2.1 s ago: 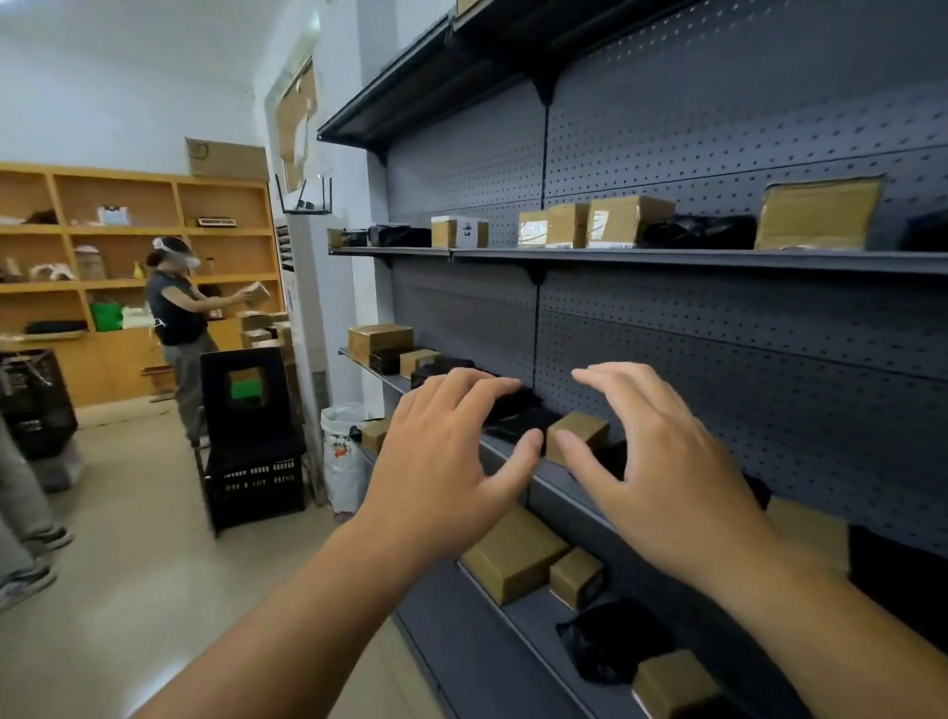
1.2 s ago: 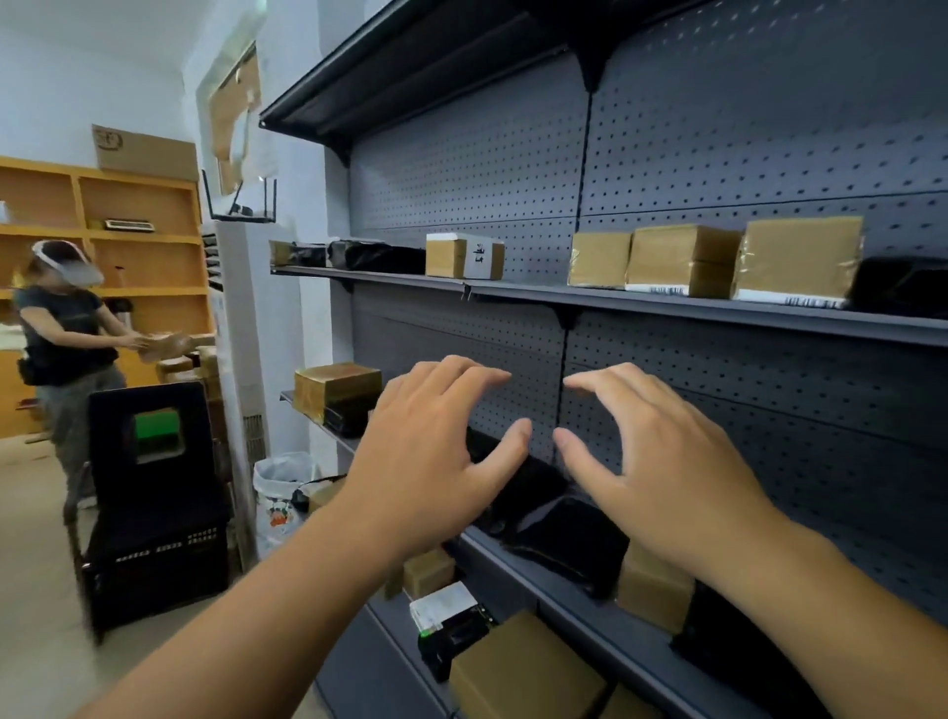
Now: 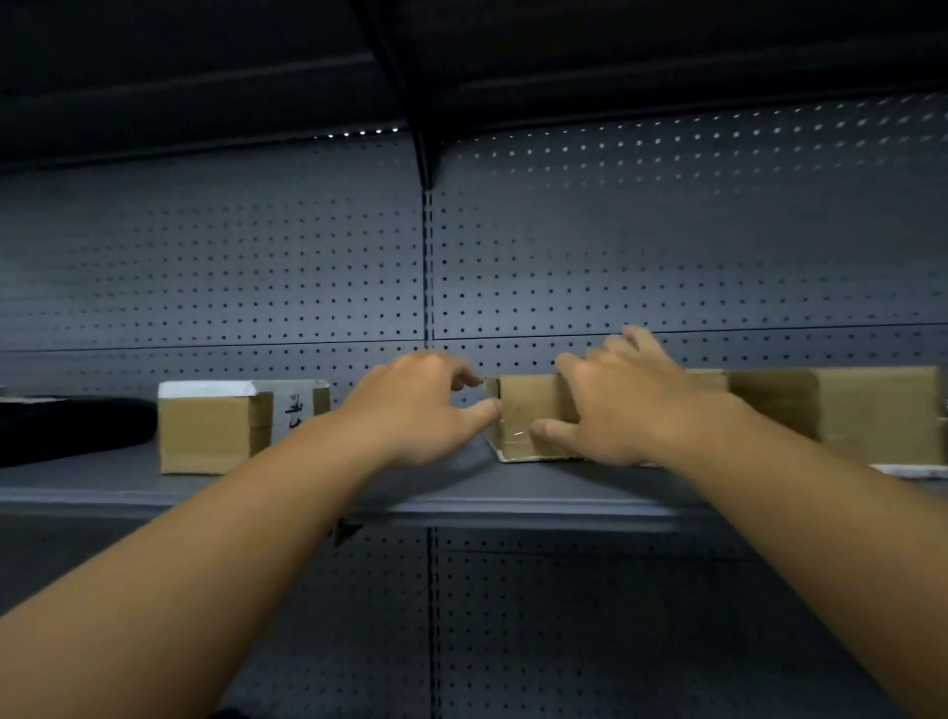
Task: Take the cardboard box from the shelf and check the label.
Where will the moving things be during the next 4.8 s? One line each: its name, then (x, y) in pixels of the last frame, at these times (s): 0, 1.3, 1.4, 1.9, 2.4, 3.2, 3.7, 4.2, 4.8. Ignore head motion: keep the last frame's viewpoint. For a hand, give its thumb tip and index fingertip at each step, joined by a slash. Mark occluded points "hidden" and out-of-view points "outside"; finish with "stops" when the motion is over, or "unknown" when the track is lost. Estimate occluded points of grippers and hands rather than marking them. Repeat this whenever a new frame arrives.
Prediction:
small taped cardboard box with white label: (536, 418) (510, 337) (516, 327) (490, 241) (458, 305) (440, 416) stops
cardboard box with handwriting on its label: (707, 384) (707, 384) (707, 384) (707, 384) (707, 384) (707, 384) (670, 414) (659, 405) (677, 362)
left hand: (507, 399)/(481, 377) (457, 370)/(446, 284) (455, 372)/(438, 270) (422, 298)/(390, 213) (429, 378)/(407, 277) (422, 368)/(401, 315) (666, 397)/(595, 352) (654, 454)/(630, 407) (639, 377)/(630, 299)
right hand: (528, 422)/(567, 387) (559, 326)/(563, 283) (574, 311)/(581, 252) (554, 408)/(600, 193) (481, 366)/(520, 255) (560, 364)/(578, 326) (715, 434)/(744, 411) (699, 449)/(712, 417) (743, 378)/(760, 309)

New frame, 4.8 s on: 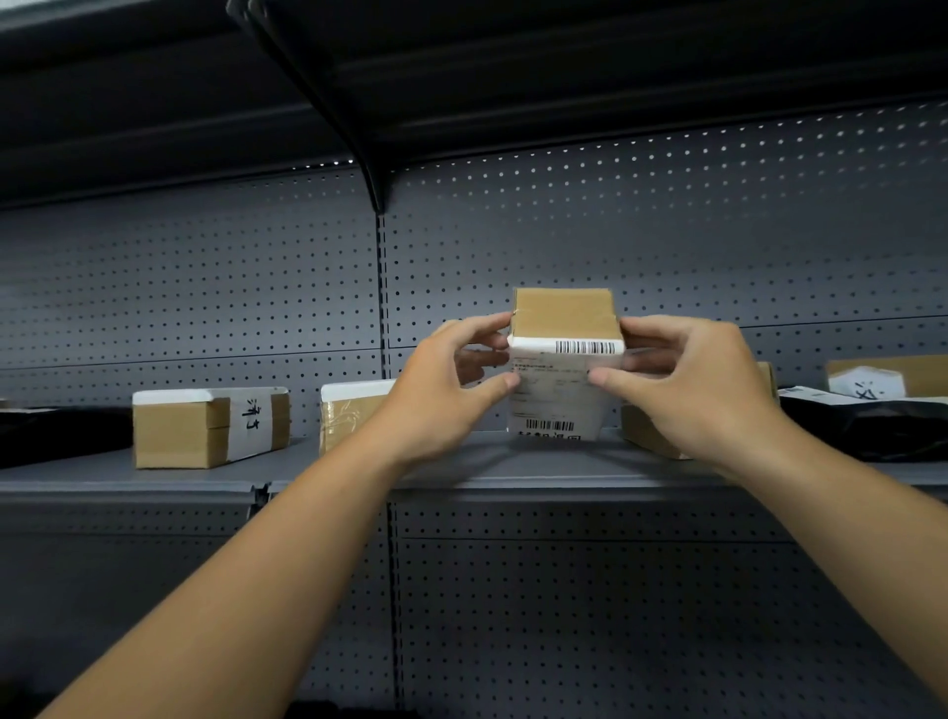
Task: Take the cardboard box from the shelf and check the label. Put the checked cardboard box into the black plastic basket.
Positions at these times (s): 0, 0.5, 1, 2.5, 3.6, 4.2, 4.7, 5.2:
cardboard box with handwriting on its label: (564, 365) (579, 354) (586, 322) hidden hidden hidden hidden hidden
left hand: (514, 379)/(510, 314) (532, 366)/(511, 285) (534, 332)/(507, 281) unknown
right hand: (590, 377)/(599, 322) (627, 317)/(636, 288) (654, 398)/(646, 262) unknown

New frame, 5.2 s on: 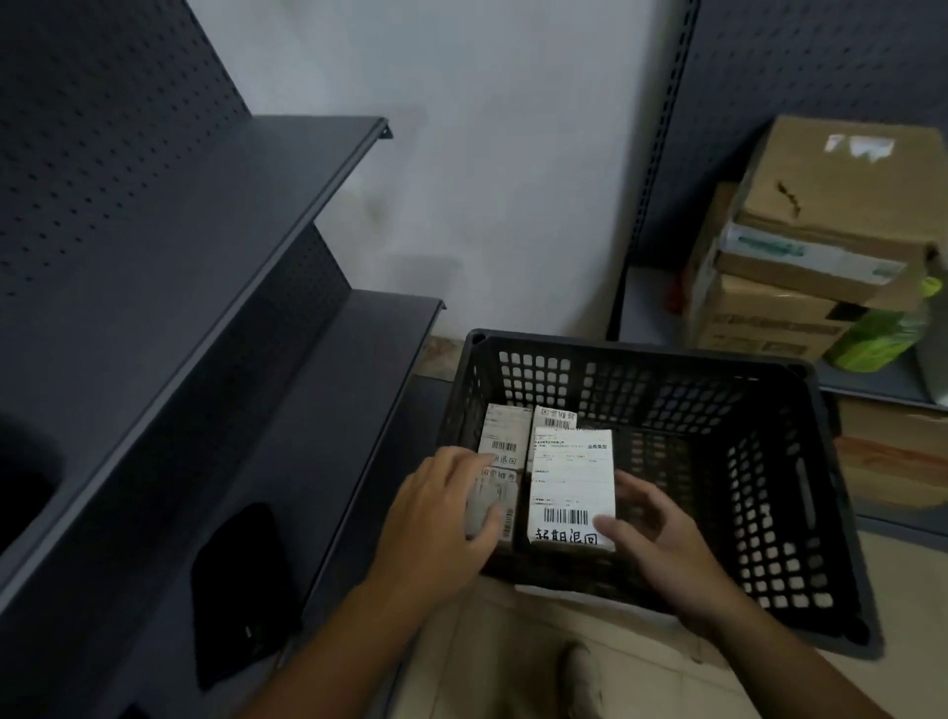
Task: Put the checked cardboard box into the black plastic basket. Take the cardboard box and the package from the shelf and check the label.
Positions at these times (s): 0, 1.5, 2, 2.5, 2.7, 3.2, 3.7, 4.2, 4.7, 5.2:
cardboard box with handwriting on its label: (572, 489) (554, 563) (549, 569) (549, 569) hidden hidden hidden hidden hidden hidden
left hand: (501, 506)/(493, 459) (514, 485)/(515, 472) (505, 444)/(496, 416) (319, 471)/(261, 427) outside unknown
right hand: (597, 527)/(609, 479) (543, 519)/(567, 511) (527, 426)/(566, 367) (340, 436)/(314, 315) outside unknown

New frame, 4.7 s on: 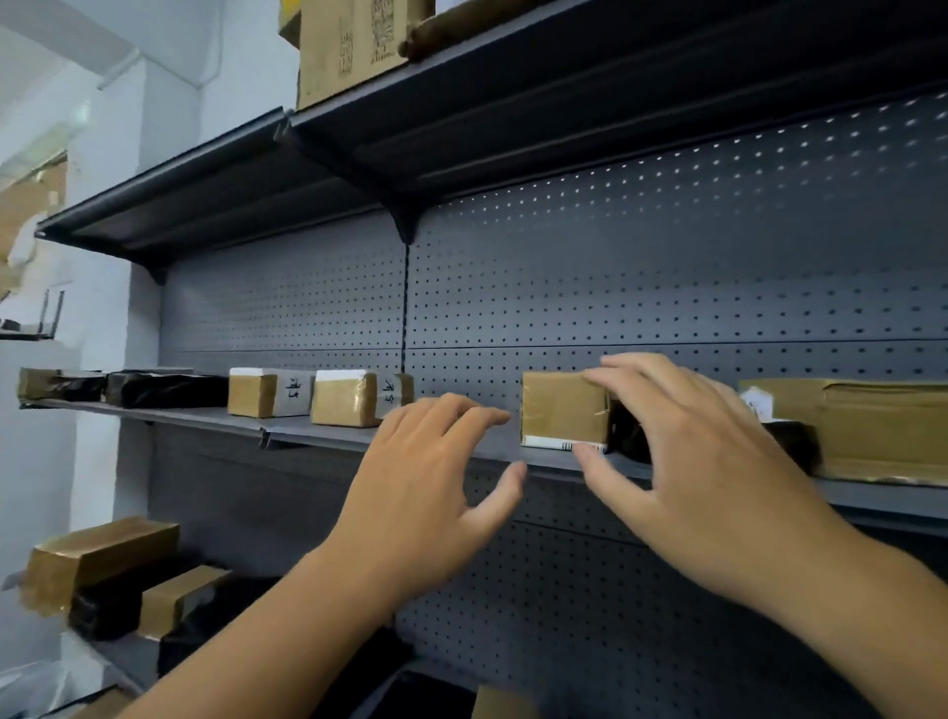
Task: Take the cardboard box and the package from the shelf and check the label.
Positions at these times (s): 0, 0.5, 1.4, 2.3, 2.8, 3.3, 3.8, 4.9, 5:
larger cardboard box with handwriting on its label: (564, 411) (564, 411) (576, 373) (535, 313) (549, 290) (535, 271) (531, 320) (778, 375) outside
left hand: (525, 466)/(509, 418) (490, 400)/(492, 362) (515, 400)/(511, 339) (459, 331)/(462, 283) (447, 362)/(459, 324) (447, 366)/(459, 337) (431, 351)/(449, 338) (604, 389)/(632, 357) (823, 439)/(850, 391)
right hand: (573, 445)/(574, 365) (531, 407)/(554, 348) (564, 378)/(577, 313) (538, 378)/(555, 283) (534, 347)/(576, 269) (531, 338)/(571, 245) (517, 327)/(568, 293) (851, 426)/(881, 375) outside

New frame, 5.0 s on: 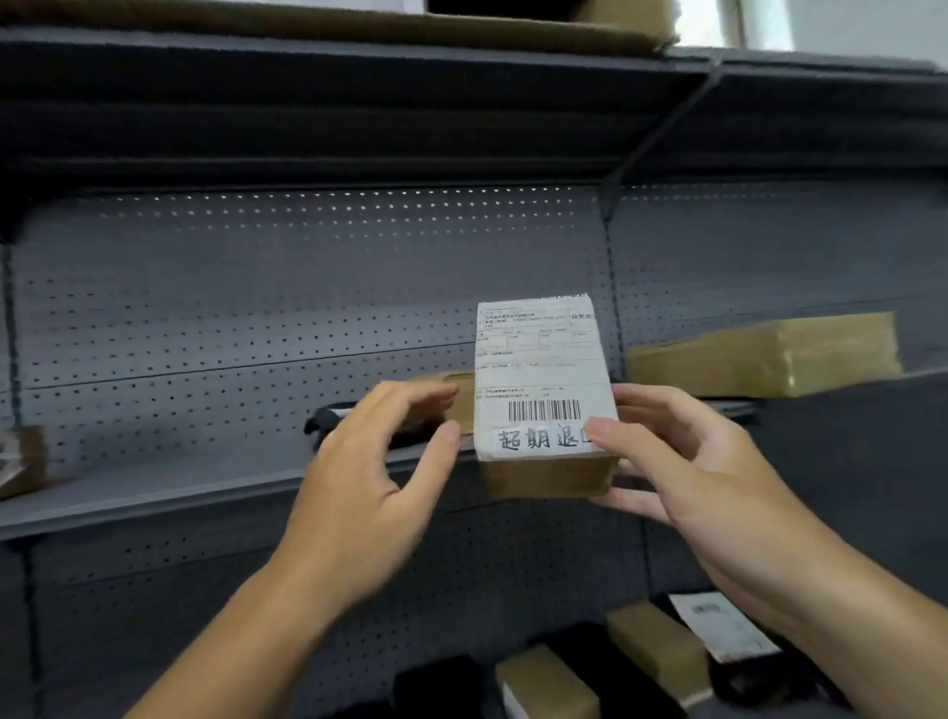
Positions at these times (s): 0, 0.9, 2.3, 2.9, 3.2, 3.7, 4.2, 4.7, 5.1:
larger cardboard box with handwriting on its label: (544, 394) outside outside outside outside outside hidden hidden hidden
left hand: (451, 422)/(464, 391) outside outside outside outside outside outside outside unknown
right hand: (594, 426)/(596, 394) outside outside outside outside outside outside outside outside

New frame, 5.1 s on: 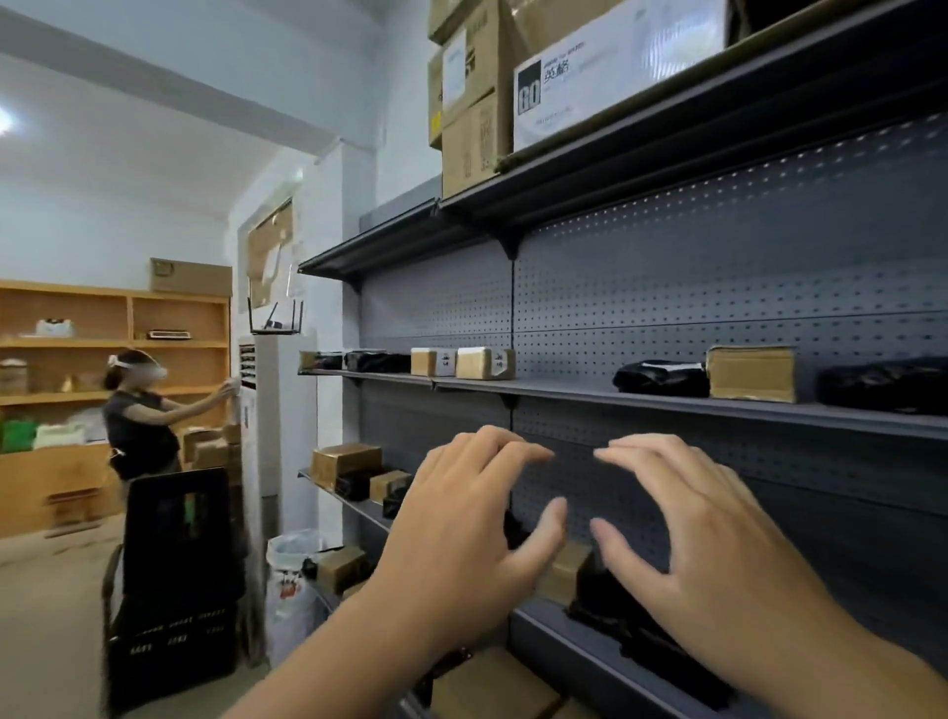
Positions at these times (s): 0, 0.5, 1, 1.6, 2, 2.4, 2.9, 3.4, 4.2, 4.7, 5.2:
black plastic package with torn white label: (661, 378) (661, 378) (661, 378) (646, 376) (640, 368) (616, 322) (607, 292) (607, 293) (602, 371) (590, 370) (590, 370)
left hand: (566, 501)/(558, 454) (572, 403)/(570, 383) (594, 354)/(596, 349) (602, 350)/(599, 377) (605, 368)/(605, 377) (578, 350)/(581, 330) (566, 344)/(564, 319) (567, 345)/(566, 319) (570, 355)/(574, 349) (681, 346)/(683, 336) (698, 378)/(704, 357)
right hand: (588, 525)/(580, 450) (586, 415)/(589, 389) (629, 371)/(653, 371) (641, 351)/(654, 376) (613, 366)/(650, 361) (619, 319)/(615, 312) (602, 322)/(621, 293) (605, 326)/(618, 299) (628, 337)/(636, 340) (751, 353)/(792, 323) (733, 374)/(744, 373)

